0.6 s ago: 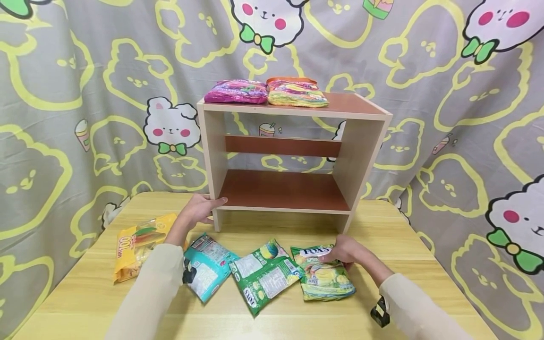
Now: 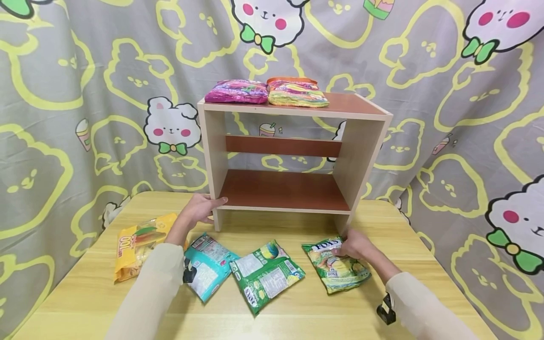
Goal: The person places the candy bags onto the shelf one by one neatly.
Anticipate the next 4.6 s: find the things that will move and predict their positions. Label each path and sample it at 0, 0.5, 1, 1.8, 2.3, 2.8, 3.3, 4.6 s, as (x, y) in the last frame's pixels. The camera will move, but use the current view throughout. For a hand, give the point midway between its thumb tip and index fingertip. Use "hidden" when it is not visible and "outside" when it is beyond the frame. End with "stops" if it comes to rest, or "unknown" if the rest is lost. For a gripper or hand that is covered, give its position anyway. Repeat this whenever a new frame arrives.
green and yellow Fox's candy bag: (337, 265) (337, 265) (337, 265) (334, 261) (332, 258) (331, 254) (326, 245) (333, 175)
right hand: (340, 249) (346, 256) (345, 257) (340, 249) (341, 252) (337, 249) (332, 240) (339, 161)

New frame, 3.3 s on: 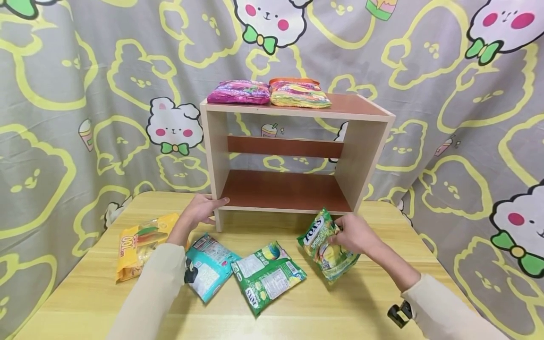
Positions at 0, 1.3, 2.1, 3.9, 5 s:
green and yellow Fox's candy bag: (328, 246) (336, 176) (352, 124) (380, 102) (363, 102)
right hand: (334, 242) (342, 162) (365, 100) (398, 100) (389, 99)

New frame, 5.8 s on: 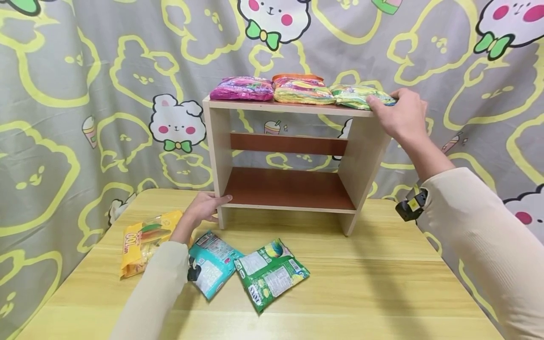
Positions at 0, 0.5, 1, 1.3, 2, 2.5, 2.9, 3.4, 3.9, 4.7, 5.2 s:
right hand: (385, 94) (384, 94) (387, 93) (394, 92) (406, 107) (384, 134) (356, 161) (350, 184) (362, 207) (362, 204) (359, 203)

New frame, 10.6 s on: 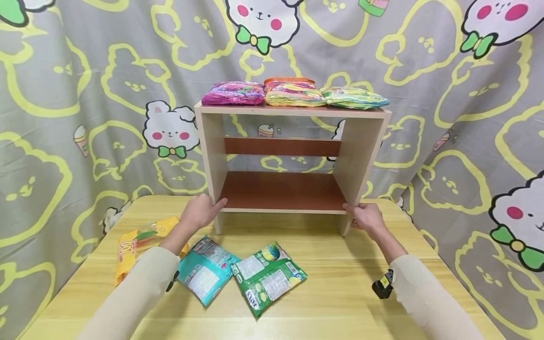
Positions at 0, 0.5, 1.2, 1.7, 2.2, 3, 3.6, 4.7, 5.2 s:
yellow mango candy bag: (147, 245) (147, 245) (147, 245) (152, 250) (152, 249) (162, 243) (170, 239) (169, 239) (170, 234)
left hand: (218, 210) (204, 217) (162, 219) (138, 233) (131, 246) unknown

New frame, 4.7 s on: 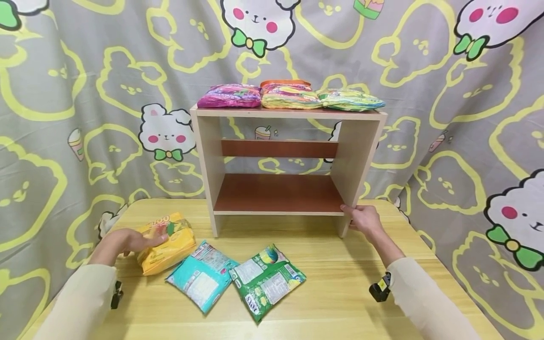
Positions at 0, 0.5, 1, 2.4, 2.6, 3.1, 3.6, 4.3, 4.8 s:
yellow mango candy bag: (165, 243) (166, 238) (166, 233) (171, 229) (170, 228) (175, 227) (180, 233) (197, 243) (227, 235)

